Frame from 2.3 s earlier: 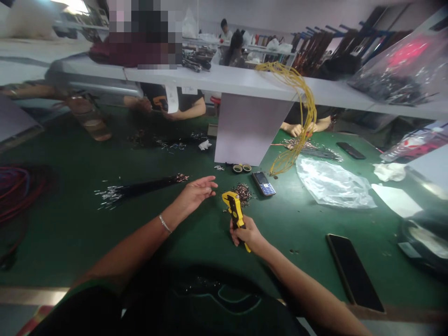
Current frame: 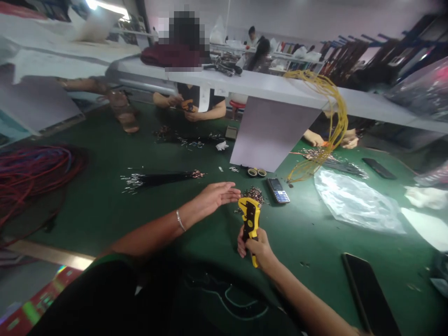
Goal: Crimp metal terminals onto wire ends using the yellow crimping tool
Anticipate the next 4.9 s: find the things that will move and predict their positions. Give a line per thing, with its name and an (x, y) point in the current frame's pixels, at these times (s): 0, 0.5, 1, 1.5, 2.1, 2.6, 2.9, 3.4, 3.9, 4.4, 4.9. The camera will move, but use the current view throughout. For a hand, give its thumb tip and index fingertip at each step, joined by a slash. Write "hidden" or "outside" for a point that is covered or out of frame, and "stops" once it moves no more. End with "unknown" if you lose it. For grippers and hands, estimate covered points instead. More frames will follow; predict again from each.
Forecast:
yellow and black crimping tool: (251, 223) (250, 227) (258, 225) (248, 234) (244, 229) (255, 222) (263, 216) (278, 208) (281, 208) (284, 206) (292, 205)
short black wire with white tip: (225, 177) (226, 178) (227, 178) (224, 182) (221, 180) (216, 173) (218, 170) (230, 185) (233, 193) (230, 201) (227, 192)
left hand: (234, 185)/(237, 186) (225, 177)/(230, 175) (230, 182)/(235, 184) (227, 182)/(230, 186) (226, 181)/(229, 185) (221, 174)/(224, 176) (220, 172)/(224, 174) (234, 187)/(238, 190) (240, 202)/(241, 201) (241, 221)/(243, 221) (235, 210)/(235, 211)
right hand: (248, 245)/(245, 236) (247, 253)/(243, 243) (252, 250)/(248, 240) (248, 263)/(242, 252) (245, 253)/(241, 245) (253, 250)/(247, 238) (256, 234)/(252, 225) (271, 231)/(260, 214) (273, 231)/(262, 215) (277, 230)/(266, 215) (281, 226)/(271, 211)

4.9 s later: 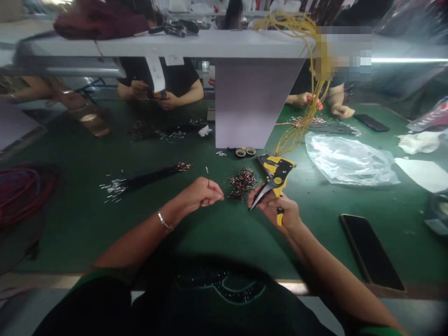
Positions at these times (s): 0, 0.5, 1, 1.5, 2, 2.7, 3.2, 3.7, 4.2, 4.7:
yellow and black crimping tool: (277, 181) (257, 189) (248, 197) (249, 195) (247, 197) (245, 200) (236, 205) stops
short black wire with white tip: (209, 181) (202, 178) (199, 178) (202, 180) (208, 186) (211, 188) (213, 188) stops
left hand: (220, 198)/(220, 199) (221, 190)/(218, 191) (219, 186)/(216, 187) (220, 190)/(221, 189) (225, 199)/(230, 195) (229, 201)/(234, 198) (228, 207)/(230, 207) (228, 207)/(229, 209) (226, 208)/(226, 209) (227, 209)/(224, 210)
right hand: (269, 205)/(256, 191) (248, 208)/(243, 192) (242, 216)/(235, 197) (244, 217)/(235, 199) (241, 219)/(234, 199) (237, 219)/(233, 207) (241, 221)/(237, 202) (241, 220)/(238, 201) (240, 222)/(237, 208) (240, 220)/(238, 214)

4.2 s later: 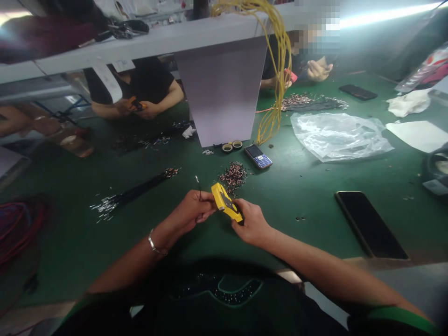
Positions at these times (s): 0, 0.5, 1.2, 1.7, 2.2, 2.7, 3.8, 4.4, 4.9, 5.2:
yellow and black crimping tool: (227, 203) (227, 204) (229, 202) (228, 199) (239, 192) (239, 195) (234, 204) stops
short black wire with white tip: (200, 189) (200, 190) (202, 189) (200, 188) (193, 185) (184, 186) (193, 190) (193, 191) (195, 190) (195, 187)
left hand: (215, 209)/(215, 211) (216, 210)/(213, 211) (217, 208)/(214, 208) (219, 205)/(218, 205) (213, 196)/(211, 198) (204, 188)/(206, 186) (209, 194)/(211, 192) (209, 194)/(212, 193) (210, 195)/(213, 193) (206, 191)/(208, 188)
right hand: (235, 220)/(229, 206) (234, 218)/(232, 212) (234, 216)/(236, 215) (233, 211)/(237, 212) (234, 209)/(234, 205) (236, 216)/(230, 205) (232, 227)/(226, 218) (231, 228)/(227, 221) (230, 227)/(230, 223) (230, 225)/(231, 222)

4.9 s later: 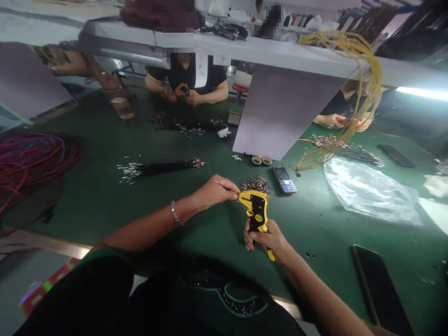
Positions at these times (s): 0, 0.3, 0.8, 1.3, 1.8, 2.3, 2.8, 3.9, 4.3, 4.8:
yellow and black crimping tool: (258, 217) (258, 216) (258, 216) (254, 221) (253, 215) stops
short black wire with white tip: (225, 187) (226, 184) (229, 170) (227, 168) (227, 167) (227, 168) (226, 170) (229, 173) (231, 172) (226, 169)
left hand: (238, 197)/(242, 196) (236, 192)/(238, 190) (232, 175)/(234, 176) (231, 174)/(235, 174) (231, 173)/(234, 174) (231, 174)/(233, 173) (231, 174)/(233, 173) (231, 181)/(233, 180) (232, 177)/(234, 178) (230, 174)/(231, 175)

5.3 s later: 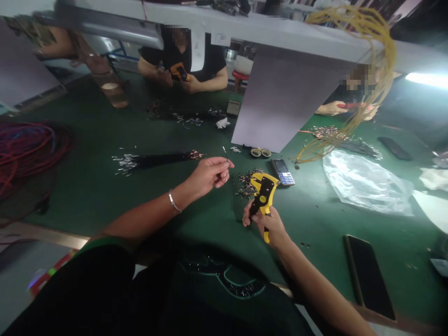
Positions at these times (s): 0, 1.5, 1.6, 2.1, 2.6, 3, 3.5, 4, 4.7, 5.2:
short black wire with white tip: (228, 158) (230, 161) (228, 160) (230, 161) (236, 170) (238, 173) (240, 175) stops
left hand: (231, 164)/(232, 168) (234, 168)/(236, 168) (233, 168)/(236, 167) (234, 170)/(238, 169) (240, 179)/(243, 178) (241, 181)/(245, 180) (243, 183)/(247, 182) stops
right hand: (252, 218)/(251, 209) (252, 213)/(251, 204) (252, 213)/(251, 203) (253, 213)/(252, 202) (256, 210)/(254, 200) (254, 212)/(253, 201) (254, 211)/(254, 201) (252, 211)/(253, 203) (250, 208)/(252, 208) (249, 207)/(252, 207)

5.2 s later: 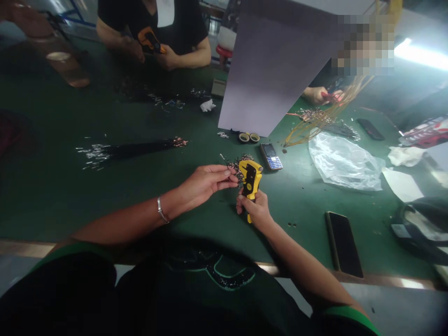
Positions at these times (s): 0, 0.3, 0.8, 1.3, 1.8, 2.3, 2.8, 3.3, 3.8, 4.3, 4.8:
yellow and black crimping tool: (250, 186) (249, 185) (250, 183) (254, 185) (249, 192) (247, 196) (246, 197) (244, 199) (243, 200) (241, 198) (235, 194)
short black wire with white tip: (227, 165) (227, 164) (227, 163) (217, 151) (218, 153) (220, 157) (221, 161) (222, 163) (222, 163) (219, 158) (218, 155)
left hand: (233, 174)/(235, 173) (232, 174)/(235, 173) (229, 170)/(232, 169) (219, 158)/(223, 157) (220, 160)/(224, 160) (220, 166)/(223, 163) (222, 168)/(226, 168) (222, 170)/(226, 171) (222, 171)/(227, 171) (221, 163)/(225, 163) (219, 160)/(223, 159)
right hand: (238, 195)/(241, 195) (238, 193)/(242, 196) (237, 190)/(242, 194) (245, 203)/(240, 194) (243, 212)/(237, 202) (242, 217)/(235, 207) (241, 219)/(233, 210) (238, 221)/(232, 213) (236, 219)/(234, 215) (232, 215)/(233, 210) (230, 212)/(231, 206)

